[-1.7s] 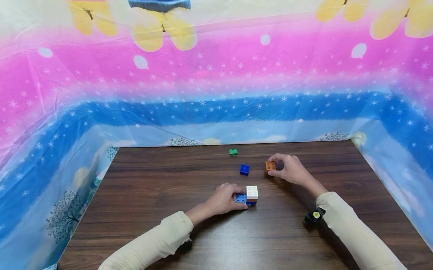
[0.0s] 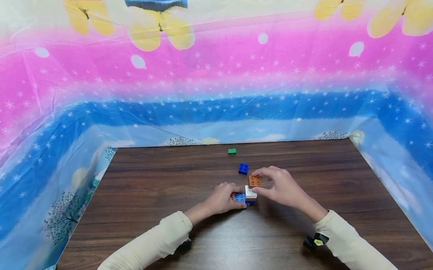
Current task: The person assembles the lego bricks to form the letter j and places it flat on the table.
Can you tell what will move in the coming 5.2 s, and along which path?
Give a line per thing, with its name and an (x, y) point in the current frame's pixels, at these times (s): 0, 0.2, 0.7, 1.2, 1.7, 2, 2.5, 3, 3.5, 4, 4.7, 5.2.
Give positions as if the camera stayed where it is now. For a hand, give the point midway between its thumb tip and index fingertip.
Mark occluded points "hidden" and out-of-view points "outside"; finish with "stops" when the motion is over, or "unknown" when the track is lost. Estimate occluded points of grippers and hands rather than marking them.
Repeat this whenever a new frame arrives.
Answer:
orange square lego brick: (254, 181) (254, 184) (252, 187) stops
right hand: (246, 181) (245, 183) (244, 186) (243, 187) (243, 188) (244, 189) (243, 187) (247, 170) (245, 165) (241, 165) (238, 165) (237, 166)

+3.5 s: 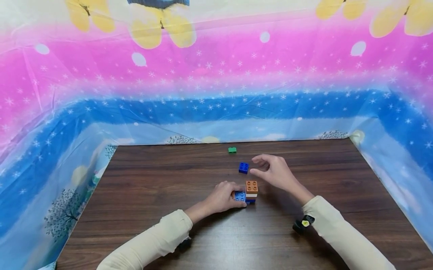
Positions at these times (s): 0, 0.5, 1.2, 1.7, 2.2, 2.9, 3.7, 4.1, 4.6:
dark blue square lego brick: (244, 168) (244, 168) (244, 167) (244, 167) (247, 165) (250, 164) (253, 173) (254, 178) (253, 182)
right hand: (245, 164) (241, 164) (238, 164) (238, 165) (240, 163) (242, 163) (245, 171) (246, 176) (245, 180)

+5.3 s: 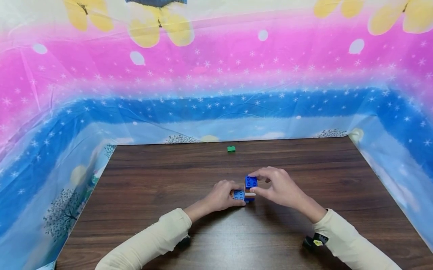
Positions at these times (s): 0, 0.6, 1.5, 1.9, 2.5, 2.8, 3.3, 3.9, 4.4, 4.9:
left hand: (240, 193) (240, 192) (241, 193) (241, 193) (241, 192) (241, 192) (241, 193) (241, 192) (241, 192) (229, 189)
right hand: (244, 180) (244, 180) (244, 180) (244, 181) (244, 180) (245, 169) (244, 161) (244, 168) (242, 175) (242, 174)

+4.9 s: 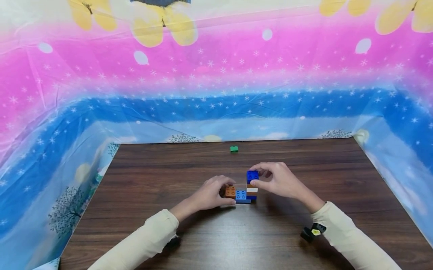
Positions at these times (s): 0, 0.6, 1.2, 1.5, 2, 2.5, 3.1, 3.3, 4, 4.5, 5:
orange square lego brick: (252, 187) (251, 180) (249, 172) (249, 170) (248, 170) (248, 171) (247, 171) (248, 171) (246, 168) stops
dark blue square lego brick: (252, 177) (251, 170) (249, 163) (249, 162) (248, 164) (247, 166) (247, 166) (247, 166) (246, 163) stops
multicolored lego assembly with light blue base: (244, 195) (244, 193) (243, 190) (243, 189) (243, 190) (243, 191) (243, 191) (243, 191) (242, 187) stops
right hand: (245, 175) (243, 168) (243, 163) (243, 162) (241, 164) (242, 166) (245, 177) (244, 183) (243, 170) (236, 150) (230, 146)

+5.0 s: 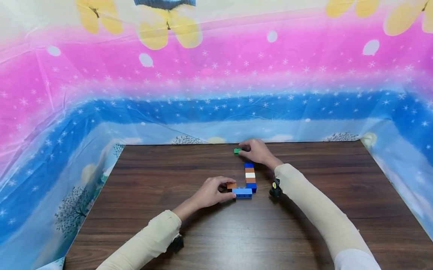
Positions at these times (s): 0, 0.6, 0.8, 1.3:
small green lego brick: (237, 151) (238, 151) (240, 153) (246, 158)
right hand: (234, 148) (234, 150) (236, 152) (241, 156)

